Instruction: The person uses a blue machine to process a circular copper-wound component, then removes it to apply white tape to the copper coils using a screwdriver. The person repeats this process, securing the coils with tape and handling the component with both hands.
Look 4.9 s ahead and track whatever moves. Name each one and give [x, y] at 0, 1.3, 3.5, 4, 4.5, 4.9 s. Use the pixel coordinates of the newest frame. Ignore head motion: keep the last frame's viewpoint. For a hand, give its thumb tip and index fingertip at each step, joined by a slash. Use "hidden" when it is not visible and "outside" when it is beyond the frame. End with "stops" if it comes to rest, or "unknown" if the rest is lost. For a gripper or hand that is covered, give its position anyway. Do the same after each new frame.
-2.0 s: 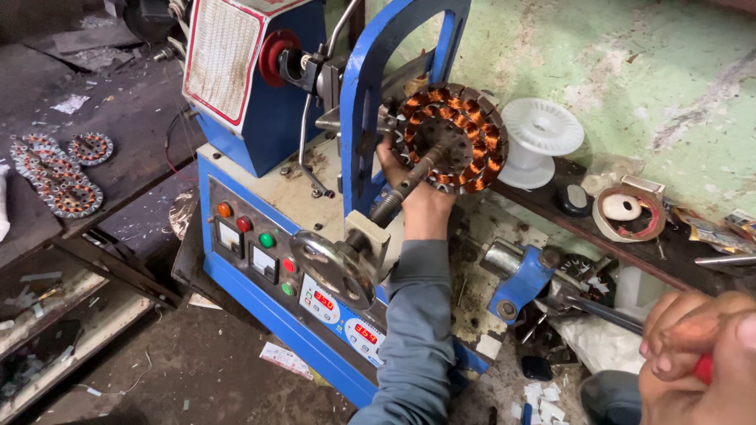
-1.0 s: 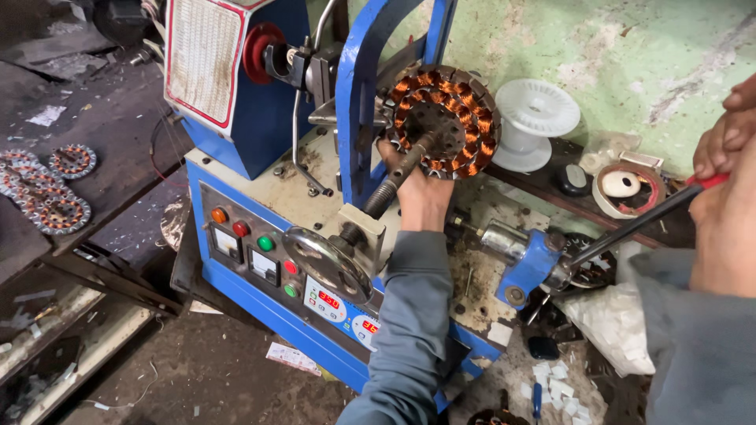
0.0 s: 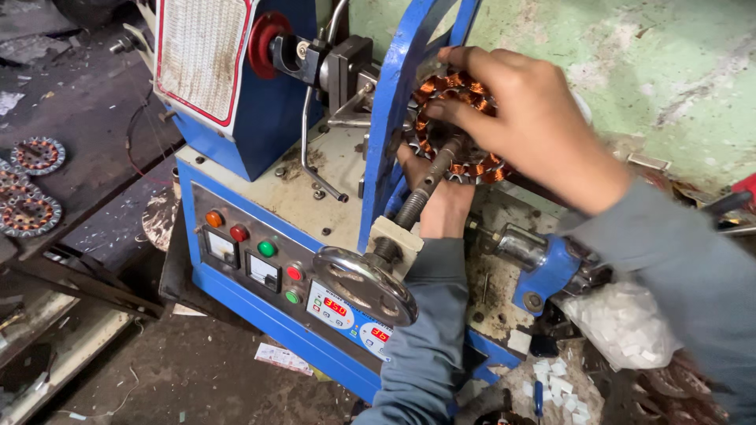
copper-wound stator: [458, 128] [478, 148] hidden [491, 119] [448, 125] hidden
left hand: [396, 130]/[432, 103] [407, 146]/[435, 117] [331, 337]/[324, 299] [325, 347]/[322, 322] [502, 415]/[523, 407] [469, 324]/[464, 325]
right hand: [440, 108]/[450, 64] [451, 101]/[428, 94] unknown

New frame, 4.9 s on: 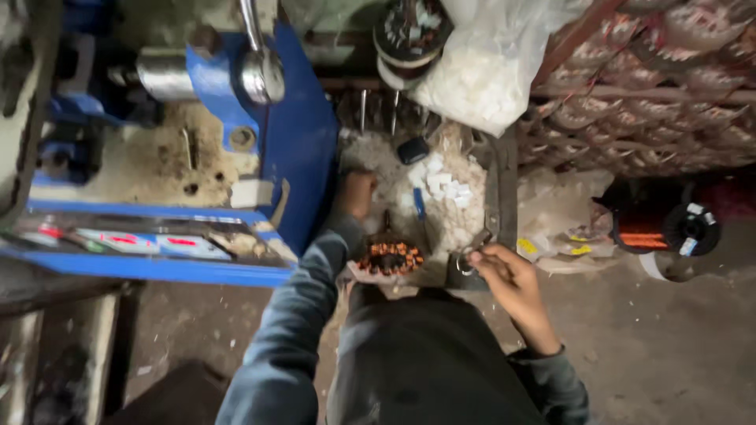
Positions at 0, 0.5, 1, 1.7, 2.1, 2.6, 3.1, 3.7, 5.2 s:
copper-wound stator with shaft: [387, 260] [387, 260] [387, 259] [385, 249] [388, 249] [389, 247] [387, 247] [389, 242] [395, 251]
small white tape piece: hidden [390, 223] [383, 242] [374, 238] [374, 236] [368, 234] [367, 235] hidden hidden
left hand: [372, 185]/[370, 188] [383, 223]/[383, 217] [368, 258]/[358, 246] [366, 252]/[366, 234] [370, 249]/[366, 237] [368, 255]/[368, 236] [364, 256]/[365, 235] [384, 242]/[380, 224] [386, 254]/[378, 234]
right hand: [477, 259]/[476, 252] [397, 226]/[396, 211] [390, 242]/[389, 233] [388, 241]/[381, 237] [386, 240]/[381, 235] [380, 240]/[372, 234] [376, 238]/[370, 231] [379, 235]/[371, 231] [390, 254]/[395, 227]

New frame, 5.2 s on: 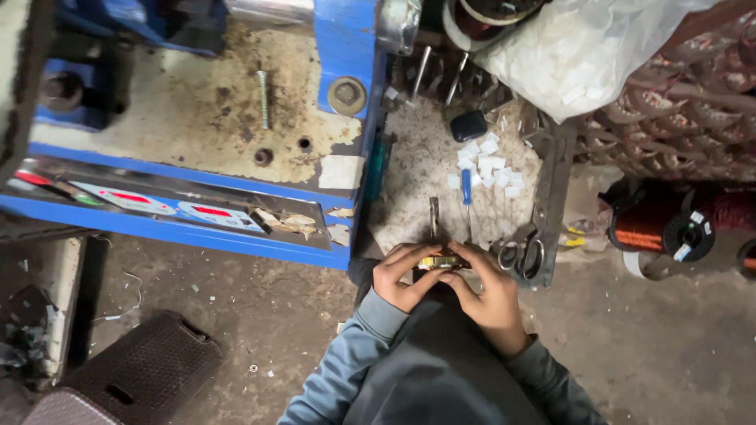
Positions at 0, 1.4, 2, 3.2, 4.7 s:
blue screwdriver: [467, 196] [467, 196] [514, 196] [492, 274] [501, 213]
left hand: [440, 270]/[435, 245] [446, 283]/[433, 256] [449, 261]/[439, 232] [436, 254]/[434, 231] [426, 251]/[418, 224]
right hand: [446, 271]/[457, 241] [470, 210]/[485, 198] [522, 198]/[529, 172] [482, 273]/[505, 267] [489, 214]/[499, 186]

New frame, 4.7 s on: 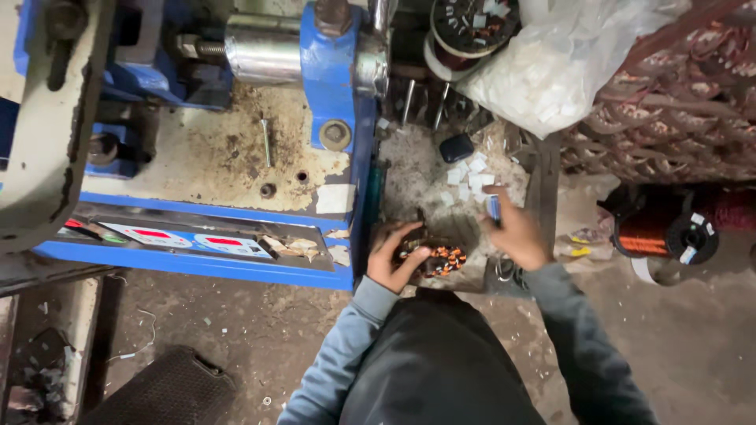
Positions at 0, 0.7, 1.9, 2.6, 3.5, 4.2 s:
left hand: [424, 251]/[415, 226] [397, 257]/[393, 248] [418, 253]/[418, 242] [421, 250]/[421, 239] [415, 256]/[426, 239] [435, 248]/[432, 228]
right hand: [481, 213]/[488, 187] [384, 146]/[384, 143] [489, 224]/[493, 214] [454, 246]/[452, 239] [444, 245]/[435, 235] [442, 249]/[432, 243]

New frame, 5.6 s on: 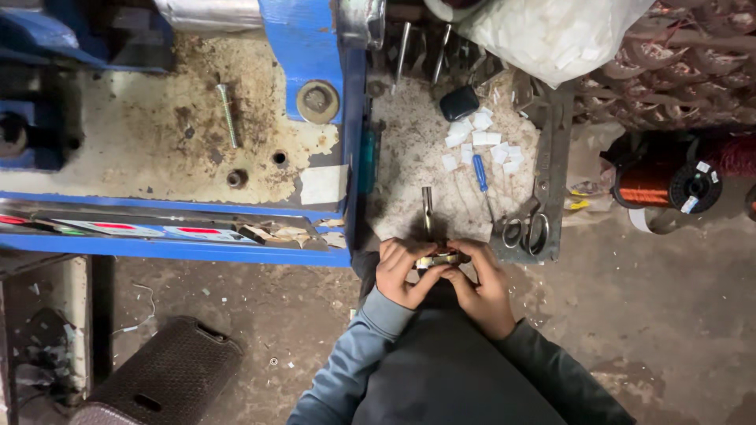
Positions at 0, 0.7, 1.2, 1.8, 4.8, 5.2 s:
left hand: [444, 267]/[431, 247] [444, 271]/[434, 248] [445, 267]/[433, 232] [235, 395]/[226, 373] outside unknown
right hand: [446, 266]/[454, 244] [446, 276]/[456, 243] [455, 269]/[467, 233] [459, 243]/[468, 213] unknown

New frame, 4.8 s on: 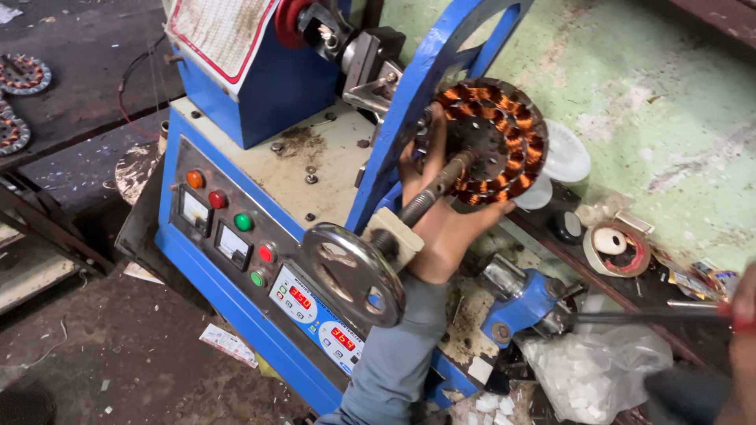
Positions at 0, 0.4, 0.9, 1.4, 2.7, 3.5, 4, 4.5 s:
copper-wound stator: [487, 142] [496, 145] [497, 144] [489, 155] hidden [503, 153] [531, 150] [531, 150]
metal lever with red handle: [673, 316] [694, 299] [660, 243] [584, 291] [584, 291] [584, 291] [584, 291] hidden
left hand: [517, 208]/[437, 109] [518, 216]/[448, 110] [515, 218]/[444, 114] [518, 221]/[441, 120] [292, 312]/[293, 289] [286, 329]/[281, 302] outside [461, 322]/[466, 318]
right hand: outside/[738, 199] [737, 174]/[715, 184] [717, 137]/[709, 143] [491, 93]/[469, 78] unknown

